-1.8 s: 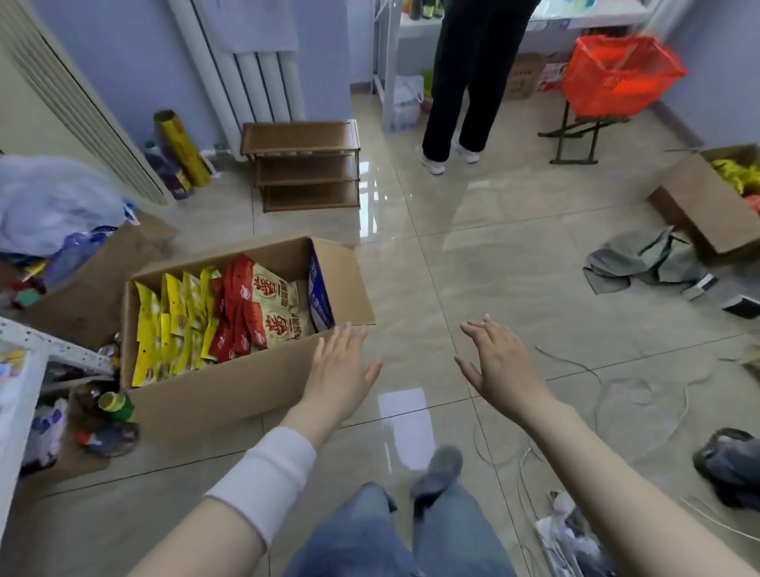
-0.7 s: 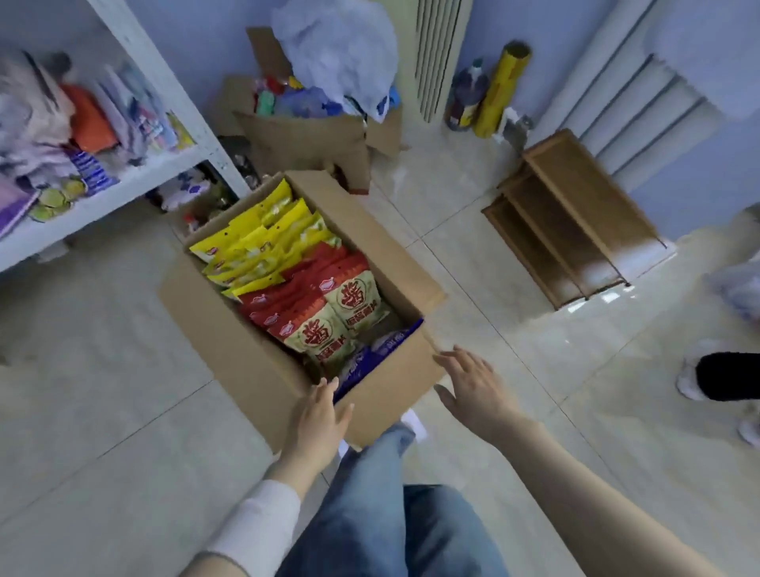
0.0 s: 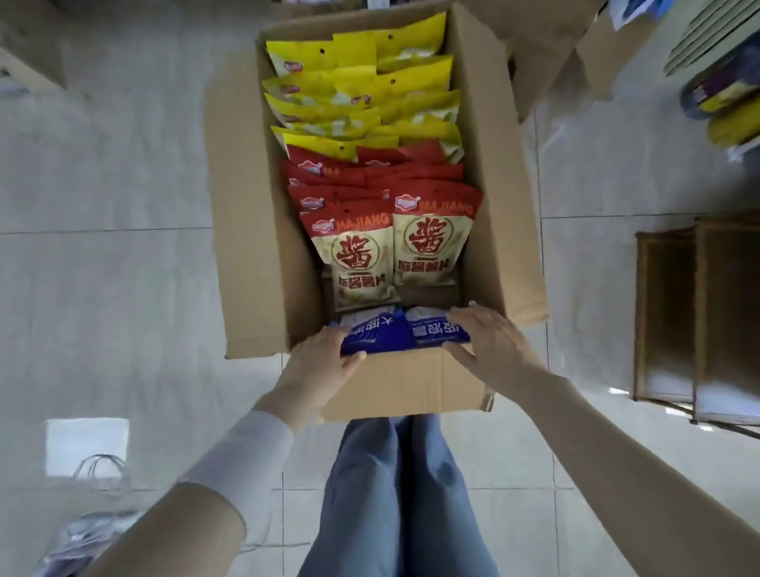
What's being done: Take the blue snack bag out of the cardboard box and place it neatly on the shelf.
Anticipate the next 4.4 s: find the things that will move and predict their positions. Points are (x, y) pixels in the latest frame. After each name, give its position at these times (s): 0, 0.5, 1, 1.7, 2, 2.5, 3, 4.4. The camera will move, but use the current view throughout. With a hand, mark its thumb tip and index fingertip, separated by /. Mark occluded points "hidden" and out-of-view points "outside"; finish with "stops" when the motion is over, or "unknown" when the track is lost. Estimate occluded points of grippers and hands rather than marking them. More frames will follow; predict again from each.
blue chip bag: (373, 332) (365, 326) (357, 284) (194, 361) outside outside outside hidden
blue chip bag: (435, 326) (424, 319) (410, 281) (445, 299) (96, 430) outside hidden hidden
left hand: (363, 347)/(351, 324) (363, 337)/(362, 335) (357, 250)/(338, 249) (165, 314)/(135, 348) outside unknown
right hand: (444, 340)/(445, 307) (435, 303)/(442, 305) (417, 275)/(439, 267) (414, 246)/(457, 212) outside/(93, 173) unknown

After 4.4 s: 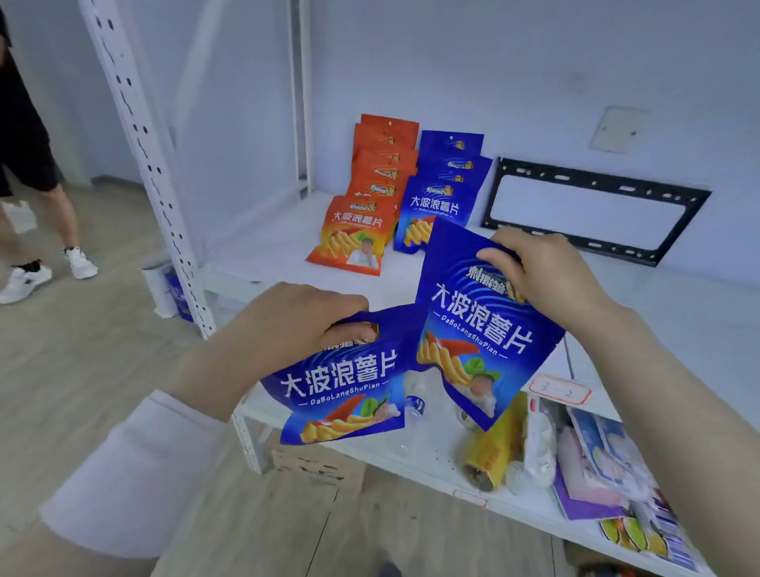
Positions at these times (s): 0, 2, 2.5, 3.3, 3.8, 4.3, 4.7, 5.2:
blue chip bag: (344, 378) (403, 201) (415, 190) (438, 171) (442, 223) (442, 227) (440, 230) (442, 223)
blue chip bag: (481, 324) (446, 230) (446, 227) (468, 204) stops
left hand: (380, 324)/(366, 308) (407, 189)/(407, 186) unknown
right hand: (478, 252)/(488, 241) (433, 183)/(440, 178) (435, 182)/(442, 176) (477, 188)/(488, 176) (518, 220)/(530, 211) (512, 224)/(523, 214) (505, 219)/(514, 208) (511, 236)/(524, 225)

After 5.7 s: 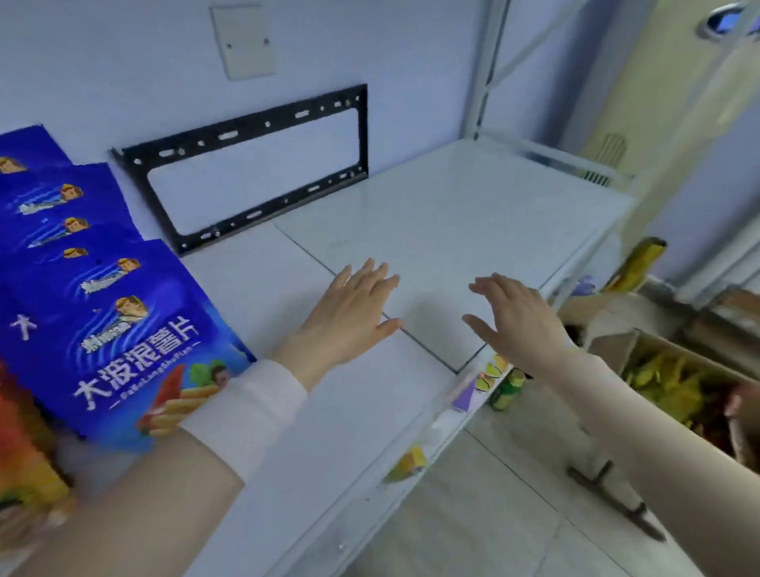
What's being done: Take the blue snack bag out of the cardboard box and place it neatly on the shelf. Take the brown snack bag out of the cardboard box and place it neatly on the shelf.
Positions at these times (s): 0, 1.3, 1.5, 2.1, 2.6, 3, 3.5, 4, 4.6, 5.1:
red and tan Majiang snack bag: hidden (749, 448) (749, 448) (749, 448) (749, 448) (749, 448) (749, 448) (743, 452) outside outside
red and tan Majiang snack bag: hidden (733, 416) (733, 416) (733, 416) (733, 416) (733, 416) (733, 416) (728, 421) outside outside
left hand: (404, 313)/(397, 265) outside outside outside outside outside outside (728, 431)/(717, 438) outside outside
right hand: (466, 325)/(476, 296) outside outside outside outside outside outside (725, 401)/(714, 392) outside outside

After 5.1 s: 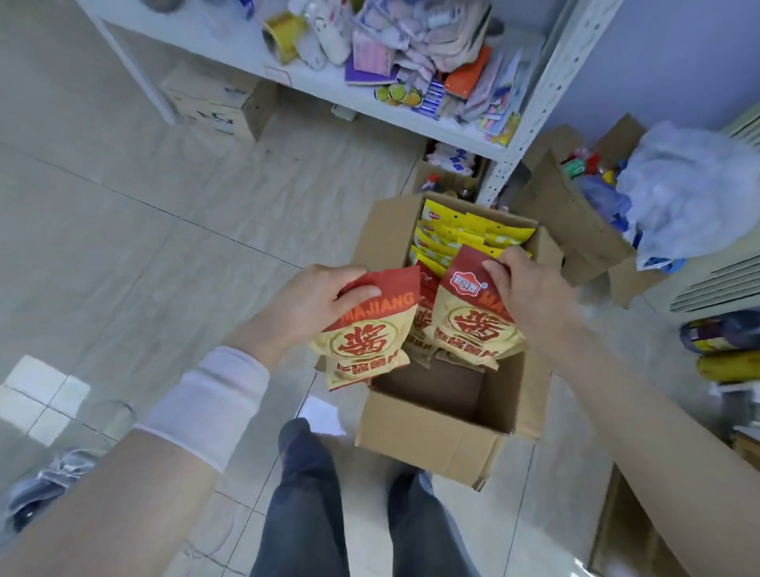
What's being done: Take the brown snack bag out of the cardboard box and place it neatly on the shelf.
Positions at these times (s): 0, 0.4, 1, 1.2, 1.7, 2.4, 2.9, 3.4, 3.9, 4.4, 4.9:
red and tan Majiang snack bag: (366, 331) (185, 249) (95, 69) outside outside outside outside outside outside outside outside
red and tan Majiang snack bag: (475, 313) (318, 244) (216, 37) outside outside outside outside outside outside outside outside
left hand: (377, 284)/(359, 292) (142, 202)/(146, 209) outside outside outside outside outside outside outside outside outside
right hand: (485, 255)/(503, 263) (292, 159)/(318, 172) outside outside outside outside outside outside outside outside outside

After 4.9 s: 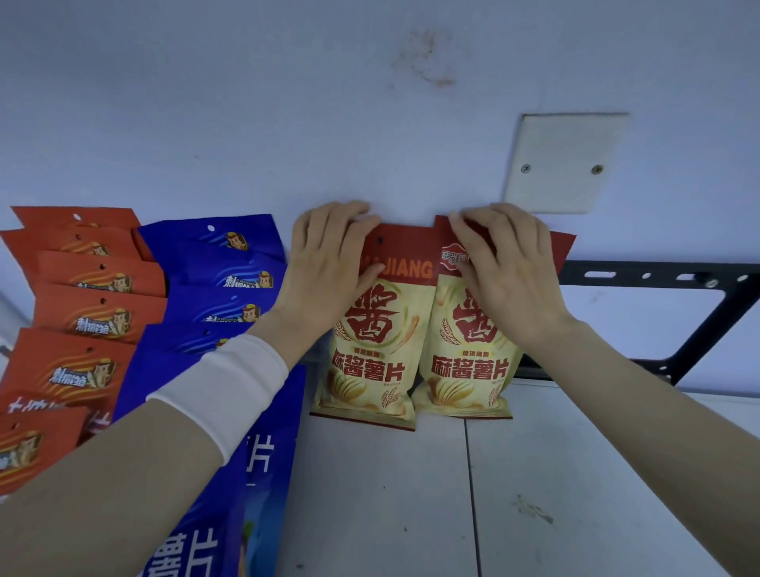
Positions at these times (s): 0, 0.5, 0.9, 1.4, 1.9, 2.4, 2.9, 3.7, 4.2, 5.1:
red and tan Majiang snack bag: (374, 327) (374, 344) stops
left hand: (377, 255)/(366, 215) (393, 352)/(389, 295) (460, 563)/(467, 464) unknown
right hand: (466, 246)/(465, 207) (498, 357)/(520, 298) outside unknown

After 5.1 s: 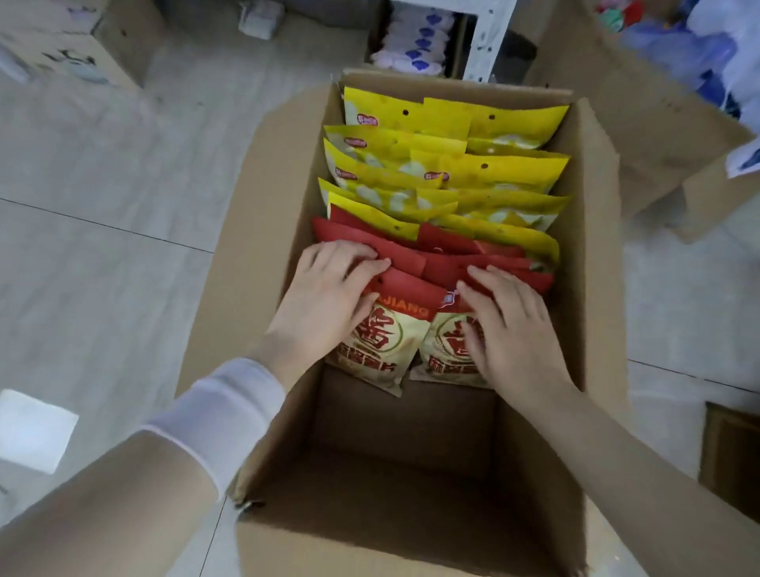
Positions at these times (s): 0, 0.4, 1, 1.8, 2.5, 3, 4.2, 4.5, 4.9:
red and tan Majiang snack bag: (380, 330) (376, 342) (231, 391) hidden hidden hidden hidden hidden hidden
red and tan Majiang snack bag: (461, 337) (458, 334) (582, 296) hidden hidden hidden hidden hidden hidden
left hand: (374, 289)/(378, 260) (393, 306)/(370, 303) (192, 232)/(159, 277) unknown
right hand: (468, 317)/(468, 282) (464, 287)/(487, 292) (658, 83)/(697, 106) unknown

